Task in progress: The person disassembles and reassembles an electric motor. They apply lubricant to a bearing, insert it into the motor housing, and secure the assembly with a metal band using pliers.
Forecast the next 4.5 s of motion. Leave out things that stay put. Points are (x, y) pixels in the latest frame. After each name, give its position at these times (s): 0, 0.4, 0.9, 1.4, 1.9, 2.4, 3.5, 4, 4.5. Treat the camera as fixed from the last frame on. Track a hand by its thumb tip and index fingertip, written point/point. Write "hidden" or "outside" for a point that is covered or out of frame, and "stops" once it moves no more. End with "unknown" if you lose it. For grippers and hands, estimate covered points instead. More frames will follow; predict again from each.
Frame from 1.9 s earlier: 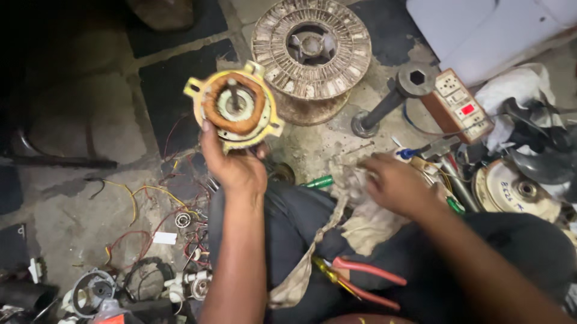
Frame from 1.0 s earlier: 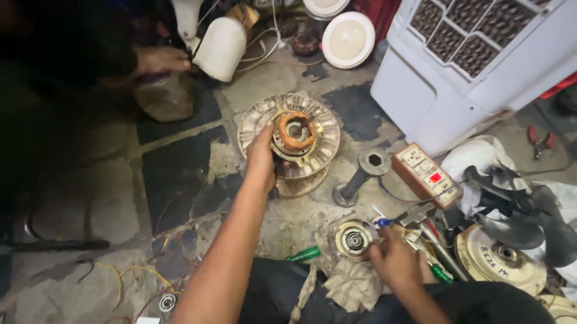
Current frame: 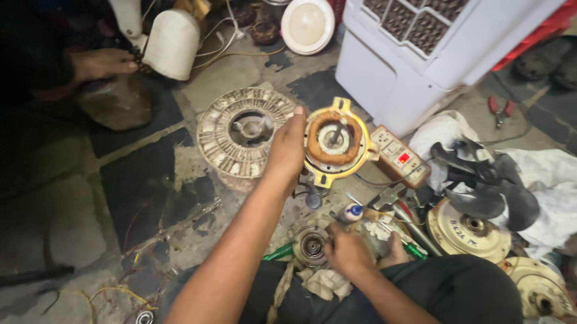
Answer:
motor body with copper windings and shaft: (335, 141) (350, 147) outside stops
black motor end cover with bearing: (313, 246) (314, 251) (330, 223) (344, 188) (354, 152) (358, 149) (364, 119) (347, 96) (368, 86)
dirty beige rag: (325, 282) (325, 282) (325, 282) (325, 282) (369, 185) (380, 131) (397, 86) (411, 51) (411, 51)
white lubricant bottle with blue nozzle: (352, 213) (352, 213) (352, 213) (352, 213) (352, 213) (352, 213) (352, 213) (406, 117) (435, 81)
left hand: (297, 110)/(310, 117) (319, 117)/(327, 133) (287, 134)/(296, 138) (324, 166)/(349, 173) (334, 134)/(354, 139) (352, 129)/(367, 141) (357, 106)/(365, 106) (323, 84)/(341, 84) (344, 76)/(362, 78)
right hand: (327, 244)/(327, 231) (330, 249)/(329, 235) (352, 227)/(351, 216) (375, 188)/(370, 184) (377, 184)/(378, 178) (366, 149)/(365, 141) (368, 129)/(367, 128) (398, 130)/(408, 119) (432, 85)/(438, 83)

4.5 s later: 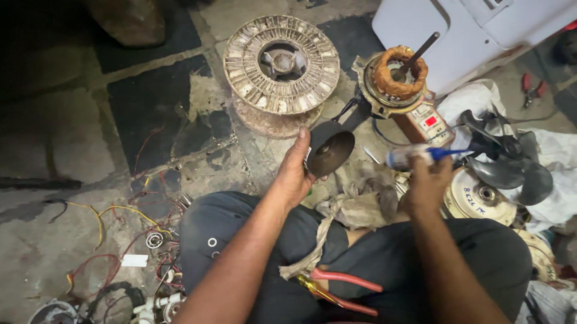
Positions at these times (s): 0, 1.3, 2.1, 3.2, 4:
black motor end cover with bearing: (329, 149) (333, 143) (329, 142) (352, 144) (351, 139)
white lubricant bottle with blue nozzle: (415, 157) (371, 166) (369, 162) (392, 158) (396, 147)
left hand: (299, 133)/(324, 134) (307, 127)/(333, 139) (306, 125)/(330, 126) (328, 122)/(342, 122) (327, 116)/(338, 120)
right hand: (413, 154)/(421, 150) (365, 179)/(375, 152) (366, 175)/(376, 148) (386, 170)/(398, 145) (391, 161)/(399, 130)

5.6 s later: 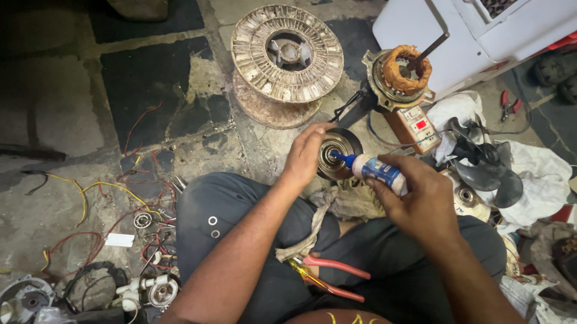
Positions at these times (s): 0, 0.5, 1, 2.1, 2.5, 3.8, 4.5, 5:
black motor end cover with bearing: (337, 154) (352, 172) (346, 177) (445, 236) (465, 227) (545, 125) (526, 106) (523, 109)
white lubricant bottle with blue nozzle: (378, 172) (382, 183) (365, 200) (345, 189) stops
left hand: (320, 131)/(334, 129) (336, 153)/(345, 143) (326, 180)/(321, 153) (417, 236)/(421, 209) (449, 240)/(441, 208) (510, 159)/(562, 148) (517, 144)/(567, 118) (527, 145)/(512, 85)
right hand: (373, 183)/(385, 159) (388, 209)/(399, 184) (380, 238)/(393, 216) (473, 256)/(491, 223) (477, 262)/(494, 236) (575, 131)/(557, 105) (545, 100)/(524, 93) (550, 105)/(537, 85)

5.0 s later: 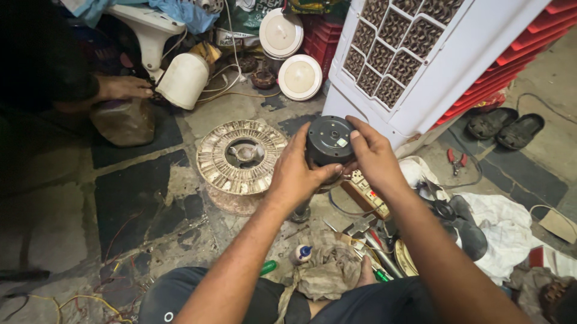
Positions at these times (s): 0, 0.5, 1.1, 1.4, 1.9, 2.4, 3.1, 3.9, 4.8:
motor body with copper windings and shaft: (330, 174) (330, 174) (325, 171) (326, 172) (332, 171) (346, 172) (357, 181) (348, 202) (348, 260)
black motor end cover with bearing: (331, 140) (330, 142) (335, 143) (333, 143) (339, 147) (340, 148) (350, 161) (343, 183) (407, 284)
left hand: (338, 170)/(306, 123) (336, 171)/(305, 122) (345, 187)/(302, 134) (338, 194)/(298, 138) (339, 195)/(295, 147) (339, 194)/(301, 148) (349, 203)/(309, 158) (353, 208)/(321, 168) (344, 270)/(391, 273)
right hand: (353, 133)/(345, 120) (352, 135)/(344, 123) (339, 158)/(339, 108) (349, 170)/(320, 119) (355, 177)/(321, 124) (359, 176)/(324, 128) (364, 190)/(335, 139) (420, 198)/(414, 189) outside/(430, 267)

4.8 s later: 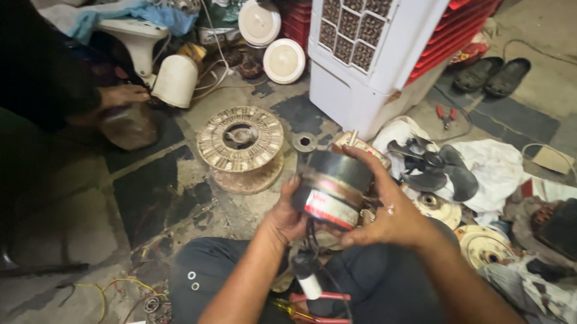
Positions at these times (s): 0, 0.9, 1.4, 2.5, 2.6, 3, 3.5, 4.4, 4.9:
motor body with copper windings and shaft: (330, 202) (265, 187) (277, 188) (263, 187) (259, 186) (246, 188) (245, 187) (241, 184) (238, 188)
black motor end cover with bearing: (341, 173) (290, 178) (307, 187) (304, 187) (301, 186) (281, 190) (272, 190) (276, 197) (272, 195)
left hand: (292, 173)/(340, 179) (249, 169)/(291, 169) (256, 170)/(289, 168) (247, 206)/(262, 165) (246, 203)/(259, 164) (230, 205)/(246, 161) (222, 195)/(255, 165) (213, 190)/(250, 160) (217, 196)/(247, 165)
right hand: (345, 241)/(352, 151) (313, 210)/(320, 143) (315, 223)/(313, 154) (298, 218)/(291, 165) (297, 210)/(290, 159) (281, 206)/(281, 169) (270, 224)/(284, 163) (273, 234)/(296, 165) (270, 226)/(289, 172)

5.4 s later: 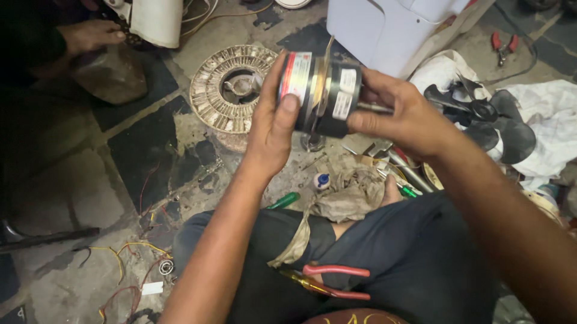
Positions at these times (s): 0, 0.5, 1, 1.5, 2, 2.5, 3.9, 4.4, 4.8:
motor body with copper windings and shaft: (299, 88) (250, 83) (231, 116) (254, 67) (259, 64) (224, 101) (289, 120) stops
black motor end cover with bearing: (341, 99) (284, 82) (255, 109) (276, 75) (256, 81) (238, 87) (313, 130) stops
dirty cream plastic spool: (234, 92) (234, 92) (234, 92) (234, 92) (234, 92) (245, 89) (291, 135) stops
left hand: (289, 100)/(280, 58) (239, 76)/(237, 53) (195, 114)/(203, 94) (231, 79)/(217, 76) (249, 71)/(222, 67) (187, 106)/(180, 96) (142, 270)/(143, 269) (188, 286)/(185, 279) (145, 309)/(143, 305)
right hand: (353, 126)/(341, 72) (297, 79)/(293, 45) (311, 145)/(307, 138) (290, 87)/(286, 91) (289, 74)/(279, 85) (273, 95)/(261, 97) (365, 151)/(367, 132) (379, 173)/(378, 162) (342, 211)/(336, 196)

